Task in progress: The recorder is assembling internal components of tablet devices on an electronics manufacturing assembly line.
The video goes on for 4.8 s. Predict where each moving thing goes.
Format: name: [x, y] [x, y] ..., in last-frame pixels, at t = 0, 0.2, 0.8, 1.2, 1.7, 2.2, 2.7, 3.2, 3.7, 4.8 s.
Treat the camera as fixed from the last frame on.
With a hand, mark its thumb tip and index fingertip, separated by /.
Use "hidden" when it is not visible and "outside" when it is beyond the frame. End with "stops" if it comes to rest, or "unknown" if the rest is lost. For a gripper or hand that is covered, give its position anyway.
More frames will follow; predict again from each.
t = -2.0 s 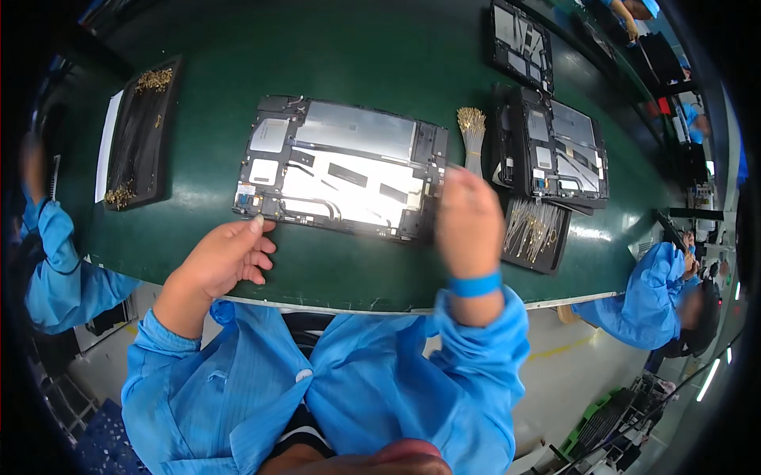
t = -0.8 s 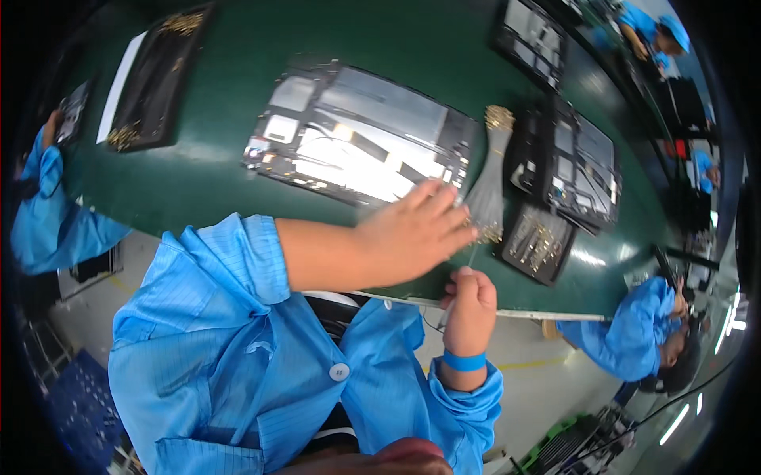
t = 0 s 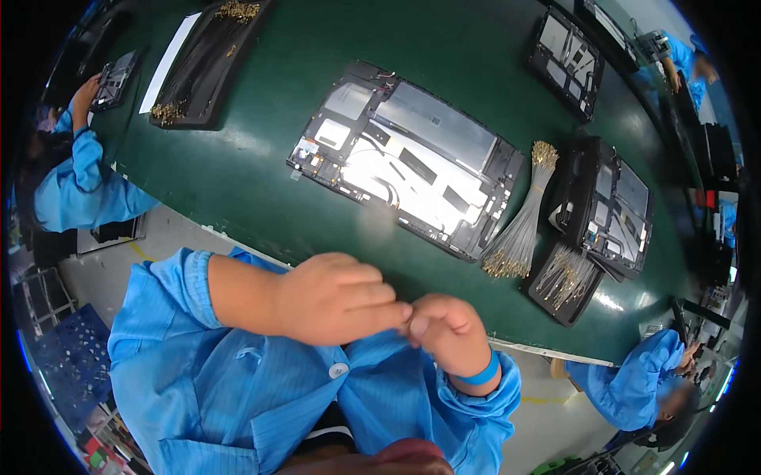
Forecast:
open tablet chassis: [407, 160] [407, 160] [407, 160] [407, 160] [407, 160] [401, 157] outside stops
open tablet chassis: [567, 62] [567, 62] [567, 62] [567, 62] [567, 62] [567, 62] [567, 62] outside outside [374, 150]
white pointed pressing tool: [455, 318] [452, 297] [466, 238] [461, 235] [467, 268] [471, 298] [426, 51] [491, 58] [452, 78] [348, 267]
thin gray antenna cable: [405, 318] [424, 247] [388, 165] [389, 161] [386, 166] [363, 153] hidden hidden hidden hidden
left hand: [379, 317]/[402, 306] [404, 256]/[417, 247] [402, 232]/[417, 222] [401, 233]/[418, 222] [400, 230]/[408, 222] [302, 96]/[308, 106] [314, 112]/[311, 104] [319, 119]/[316, 116] [323, 110]/[317, 113] [275, 71]/[276, 65]
right hand: [413, 325]/[411, 322] [469, 259]/[461, 250] [509, 238]/[507, 214] [495, 233]/[493, 213] [437, 214]/[453, 199] [478, 228]/[463, 236] outside/[451, 10] [528, 36]/[505, 41] [481, 36]/[463, 44] [330, 210]/[322, 222]

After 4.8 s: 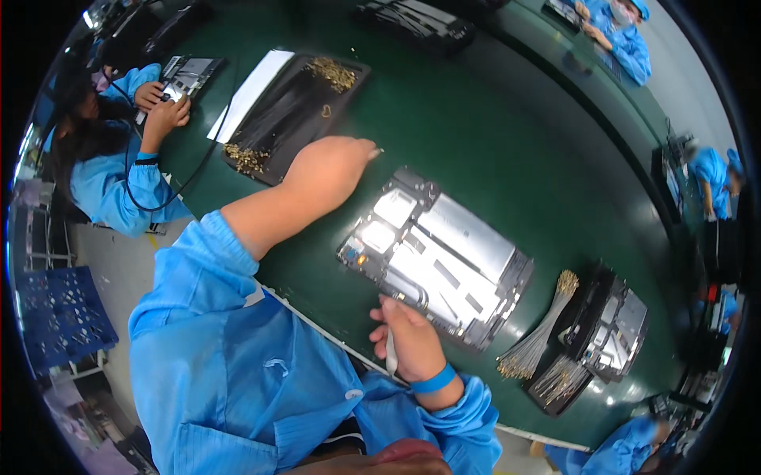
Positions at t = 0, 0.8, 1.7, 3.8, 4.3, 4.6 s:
open tablet chassis: [435, 258] [435, 250] [435, 250] [439, 253] [455, 252] [458, 250]
white pointed pressing tool: [391, 350] [437, 325] [421, 293] hidden hidden hidden
thin black antenna cable: hidden [302, 258] [300, 249] [477, 238] stops
thin gray antenna cable: hidden hidden hidden hidden [519, 377] [415, 414]
left hand: [364, 157]/[364, 149] [373, 286]/[382, 277] [368, 289]/[382, 281] [355, 242]/[353, 268] [375, 242]/[371, 262] [408, 398]/[441, 382]
right hand: [388, 302]/[373, 304] [470, 282]/[463, 263] [448, 292]/[456, 274] [514, 321]/[523, 312] [513, 383]/[508, 383] [430, 414]/[432, 410]

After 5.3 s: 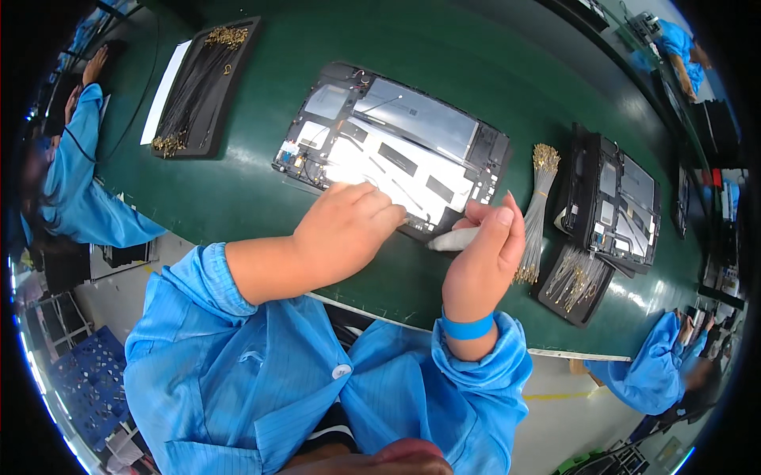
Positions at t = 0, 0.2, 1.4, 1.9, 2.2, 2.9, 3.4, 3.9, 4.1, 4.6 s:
open tablet chassis: [392, 152] [392, 152] [392, 152] [391, 156] [431, 63] [407, 2] stops
open tablet chassis: [624, 204] [624, 204] [624, 204] [623, 202] [621, 210] [509, 128] [371, 184] [378, 177] stops
white pointed pressing tool: [454, 240] [452, 228] hidden [575, 290] [565, 275] [414, 297] [303, 309] [333, 296] [333, 292] [344, 256]
thin gray antenna cable: [405, 221] [409, 220] [308, 189] hidden hidden hidden hidden hidden hidden hidden
left hand: [382, 228]/[397, 213] [380, 228]/[399, 214] [380, 229]/[384, 220] [341, 202]/[353, 164] [401, 104]/[407, 71] [427, 161]/[451, 146] [280, 144]/[287, 133] [205, 76]/[204, 80] [198, 75]/[196, 75] [206, 107]/[201, 106]
right hand: [496, 212]/[492, 197] [487, 216]/[495, 196] [404, 207]/[415, 196] [614, 261]/[599, 254] [612, 239]/[576, 238] [486, 230]/[455, 215] [273, 319]/[281, 301] [303, 253]/[300, 262] [304, 243]/[302, 254] [309, 243]/[314, 235]

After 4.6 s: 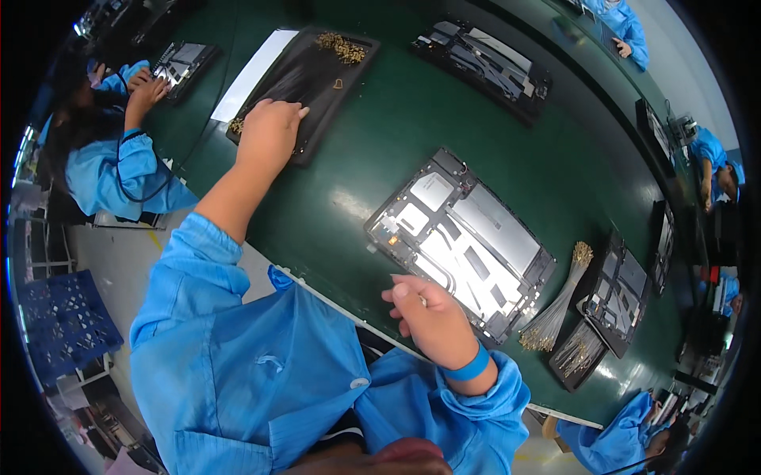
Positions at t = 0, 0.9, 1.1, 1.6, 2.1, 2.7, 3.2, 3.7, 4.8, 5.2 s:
white pointed pressing tool: [422, 302] [417, 328] [440, 321] [452, 283] [450, 282] [449, 266] [452, 265] hidden hidden [474, 380]
thin black antenna cable: hidden [311, 237] [318, 232] [325, 235] [326, 233] [342, 243] hidden hidden hidden [469, 206]
left hand: [305, 110]/[298, 107] [382, 281]/[398, 273] [390, 271]/[402, 263] [399, 274]/[410, 265] [398, 276]/[411, 266] [385, 271]/[381, 272] [372, 283]/[373, 268] [388, 276]/[392, 268] [455, 347]/[471, 324] [435, 350]/[462, 351]
right hand: [399, 284]/[392, 274] [415, 279]/[401, 282] [454, 275]/[439, 274] [486, 284]/[482, 264] [482, 285]/[477, 268] [470, 247]/[453, 250] [497, 241]/[480, 231] [424, 228]/[430, 219] [580, 383]/[574, 377] [458, 365]/[447, 365]

